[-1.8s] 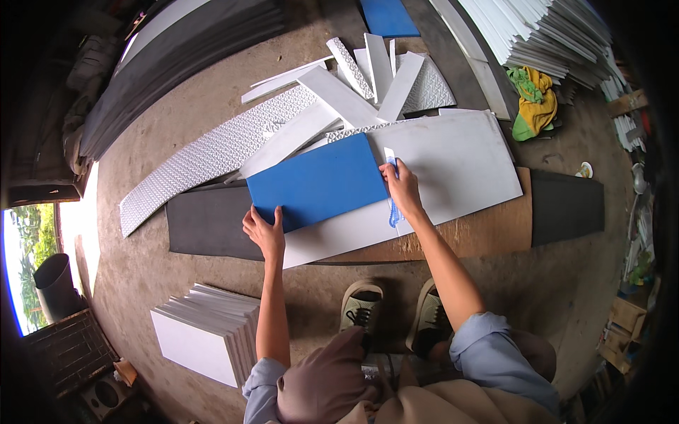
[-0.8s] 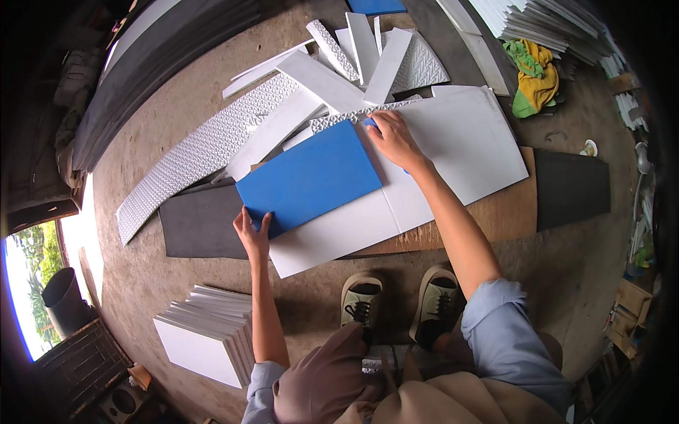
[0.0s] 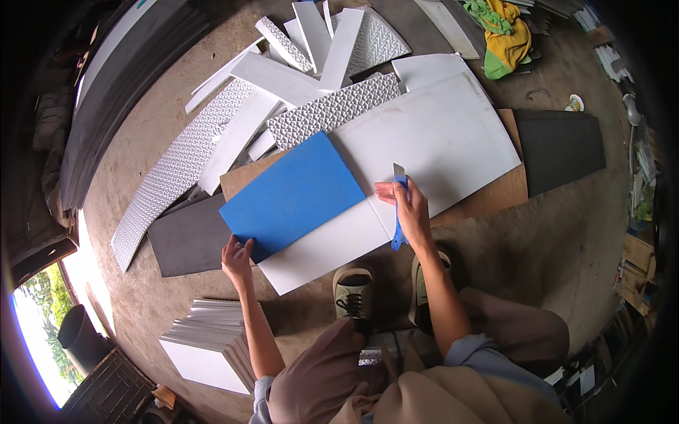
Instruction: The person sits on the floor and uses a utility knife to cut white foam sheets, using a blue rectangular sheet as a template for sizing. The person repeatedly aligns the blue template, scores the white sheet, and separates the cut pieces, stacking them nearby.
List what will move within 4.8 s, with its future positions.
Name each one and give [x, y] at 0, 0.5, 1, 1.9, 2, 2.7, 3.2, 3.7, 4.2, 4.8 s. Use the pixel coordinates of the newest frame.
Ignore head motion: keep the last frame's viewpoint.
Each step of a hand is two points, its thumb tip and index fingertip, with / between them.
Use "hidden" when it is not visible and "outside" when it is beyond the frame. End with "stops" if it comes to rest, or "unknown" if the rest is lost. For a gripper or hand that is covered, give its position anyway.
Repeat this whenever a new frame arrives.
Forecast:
blue utility knife: [400, 207] [399, 214] [393, 218] [361, 161] [362, 161] [367, 168] [405, 225] [366, 164] [408, 237] [374, 167]
left hand: [250, 241]/[233, 233] [246, 241]/[232, 232] [244, 242]/[232, 233] [351, 204]/[319, 151] stops
right hand: [393, 185]/[383, 185] [392, 192]/[379, 194] [387, 195]/[375, 198] [339, 148]/[348, 141] [338, 146]/[348, 142] [336, 146]/[346, 144] [377, 207]/[385, 202] [335, 143]/[344, 142] [385, 218]/[390, 209] [341, 143]/[350, 137]

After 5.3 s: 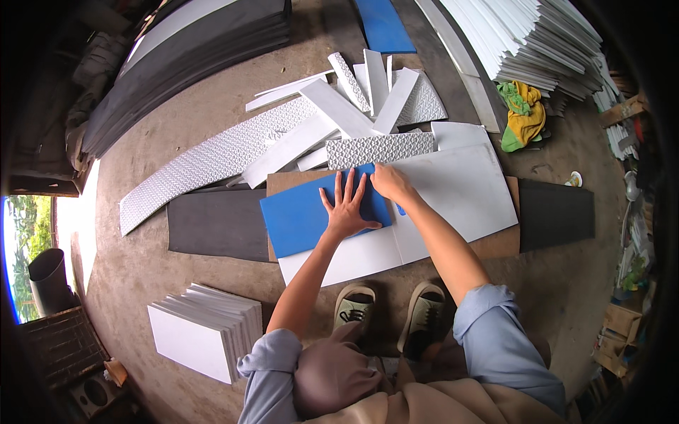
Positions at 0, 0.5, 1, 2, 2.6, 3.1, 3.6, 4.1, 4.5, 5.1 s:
blue rectangular template sheet: [320, 211] [320, 211] [324, 211] [246, 195] stops
blue utility knife: [395, 199] [406, 243] [424, 242] [427, 204] [485, 191] [448, 261] [446, 243] [453, 250] [443, 234] [433, 232]
white foam sheet: [392, 213] [392, 213] [392, 213] [390, 218] [428, 232] [401, 229] [387, 239] [387, 246] stops
left hand: [376, 229]/[364, 176] [378, 229]/[362, 175] [381, 228]/[369, 190] [374, 196]/[357, 175] [424, 226]/[413, 195] [411, 216]/[414, 198] [397, 216]/[411, 203] [412, 221]/[420, 204] [416, 225]/[421, 211] [437, 224]/[430, 209]
right hand: [373, 174]/[381, 172] [392, 222]/[394, 226] [415, 222]/[418, 224] [423, 186]/[422, 187] [490, 175]/[491, 155] [449, 260]/[447, 242] [445, 254]/[444, 243] [453, 261]/[461, 256] [441, 241]/[449, 239] [441, 240]/[440, 234]

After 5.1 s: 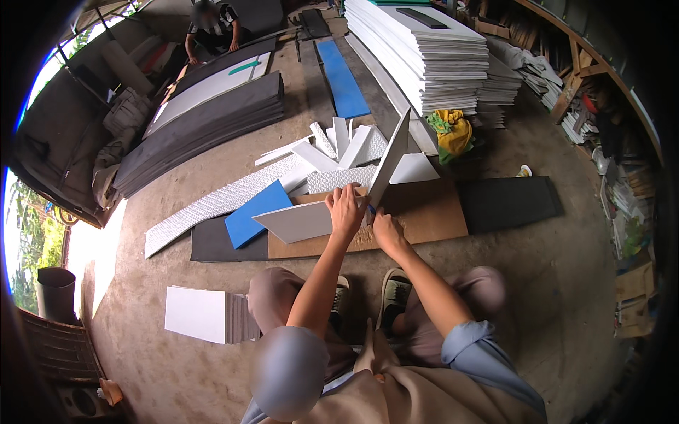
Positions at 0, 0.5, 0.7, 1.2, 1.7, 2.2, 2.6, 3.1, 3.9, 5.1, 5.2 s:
blue rectangular template sheet: [256, 214] [256, 214] [256, 214] [256, 214] [256, 214] [256, 214] [256, 214] [256, 214] [256, 214] [245, 205] [229, 199]
blue utility knife: [373, 213] [370, 211] [374, 221] [379, 248] [376, 229] [369, 225] [365, 216] [370, 226] [401, 197] [370, 217] [366, 215]
white foam sheet: [335, 214] [335, 214] [333, 215] [330, 204] [329, 204] [325, 203] [323, 201] [325, 197] [310, 187] [309, 213] [307, 212]
left hand: [366, 198]/[360, 189] [368, 194]/[362, 190] [365, 196]/[360, 192] [365, 193]/[357, 188] [366, 194]/[356, 192] [360, 187]/[350, 187] [357, 185]/[348, 185] [365, 185]/[355, 186] [311, 160]/[306, 149] [223, 222]/[222, 227] [218, 219]/[216, 224]
right hand: [379, 216]/[381, 216] [371, 215]/[375, 217] [375, 224]/[381, 226] [380, 254]/[389, 253] [377, 236]/[385, 233] [370, 234]/[378, 228] [366, 226]/[375, 221] [370, 231]/[377, 232] [393, 210]/[401, 215] [360, 223]/[366, 225] [356, 221]/[364, 222]

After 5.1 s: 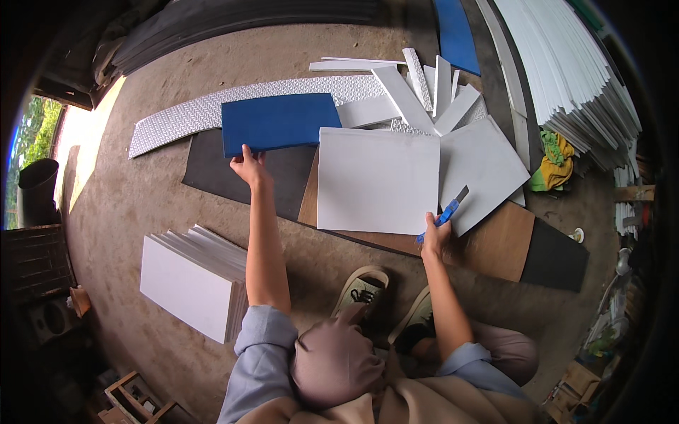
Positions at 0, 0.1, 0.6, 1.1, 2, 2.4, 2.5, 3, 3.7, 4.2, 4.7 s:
blue rectangular template sheet: [280, 122] [261, 110] [339, 155] [368, 190] [377, 199] stops
blue utility knife: [445, 214] [441, 208] [469, 198] [469, 216] [468, 225] stops
left hand: [243, 145]/[239, 150] [236, 144]/[232, 149] [295, 196]/[291, 196] [323, 228]/[297, 222] [319, 214]/[315, 197] [319, 215]/[315, 198] [319, 216]/[315, 198] [319, 218]/[315, 198] [319, 217]/[315, 198] [320, 217]/[315, 199] [323, 215]/[316, 206]
right hand: [428, 212]/[434, 218] [424, 207]/[432, 212] [452, 193]/[458, 197] [462, 226]/[475, 225] [432, 210]/[441, 195] [430, 213]/[438, 197] [431, 213]/[440, 197] [436, 210]/[442, 196] stops

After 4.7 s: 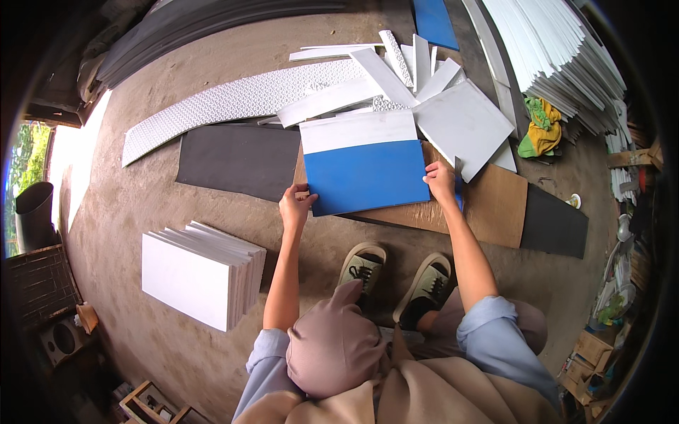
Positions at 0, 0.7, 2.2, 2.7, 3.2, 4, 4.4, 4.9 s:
blue rectangular template sheet: [367, 177] [372, 178] [361, 142] [327, 170] [334, 171] stops
blue utility knife: [458, 189] [458, 189] [458, 189] [437, 185] [407, 173] [362, 135] [363, 134] [393, 203]
white foam sheet: [363, 160] [369, 158] [385, 136] [345, 165] [351, 165] stops
left hand: [315, 197]/[306, 188] [319, 197]/[310, 181] [342, 154]/[331, 146] [313, 181]/[298, 174] [353, 192]/[331, 146] [361, 199]/[339, 145] stops
right hand: [424, 178]/[428, 170] [430, 179]/[434, 169] [444, 202]/[449, 197] [426, 189]/[430, 190] [406, 160]/[400, 174] [351, 120]/[357, 115] [349, 116]/[356, 119] [381, 189]/[385, 188]

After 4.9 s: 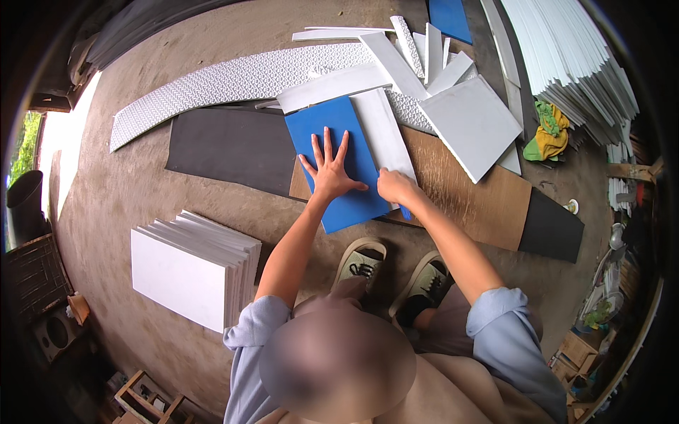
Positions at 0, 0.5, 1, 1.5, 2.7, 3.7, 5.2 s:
blue utility knife: [399, 201] [403, 199] [371, 125] [379, 159] [369, 127] [397, 234] [444, 175]
white foam sheet: [354, 158] [354, 158] [354, 158] [354, 158] [354, 158] [354, 158] [371, 142]
right hand: [385, 183]/[388, 182] [390, 180]/[396, 179] [354, 106]/[361, 108] [370, 150]/[369, 156] [353, 108]/[357, 107] [386, 222]/[391, 220] [405, 155]/[411, 149]

